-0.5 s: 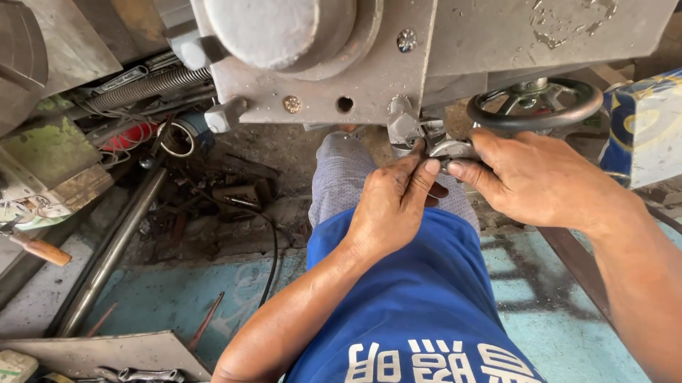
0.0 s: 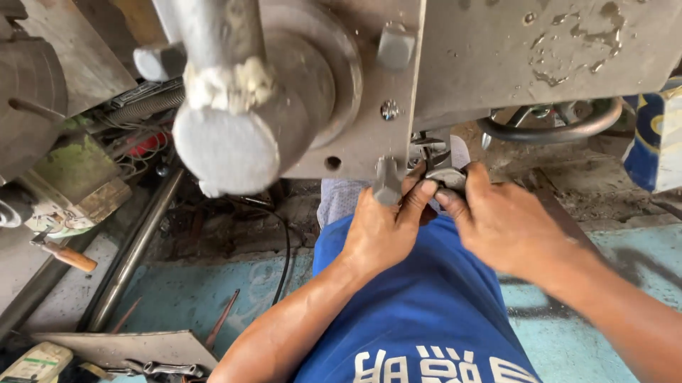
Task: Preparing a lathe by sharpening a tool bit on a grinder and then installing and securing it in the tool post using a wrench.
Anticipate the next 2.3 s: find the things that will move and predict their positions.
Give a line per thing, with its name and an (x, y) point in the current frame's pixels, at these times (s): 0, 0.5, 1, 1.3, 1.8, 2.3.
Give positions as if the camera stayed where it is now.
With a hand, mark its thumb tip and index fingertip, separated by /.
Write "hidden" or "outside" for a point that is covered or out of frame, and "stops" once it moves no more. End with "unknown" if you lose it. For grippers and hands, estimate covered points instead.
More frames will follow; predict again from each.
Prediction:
adjustable steel wrench: (449, 182) (445, 193) (434, 196) (431, 194) (432, 202) (470, 210)
left hand: (430, 185)/(435, 172) (431, 186)/(422, 160) (427, 176)/(422, 160) (425, 179)/(424, 164) (407, 167)/(403, 168) (374, 167)/(369, 183)
right hand: (441, 198)/(475, 196) (443, 202)/(453, 202) (426, 206)/(428, 208) (421, 199)/(414, 199) (403, 209)/(404, 212) (474, 209)/(431, 241)

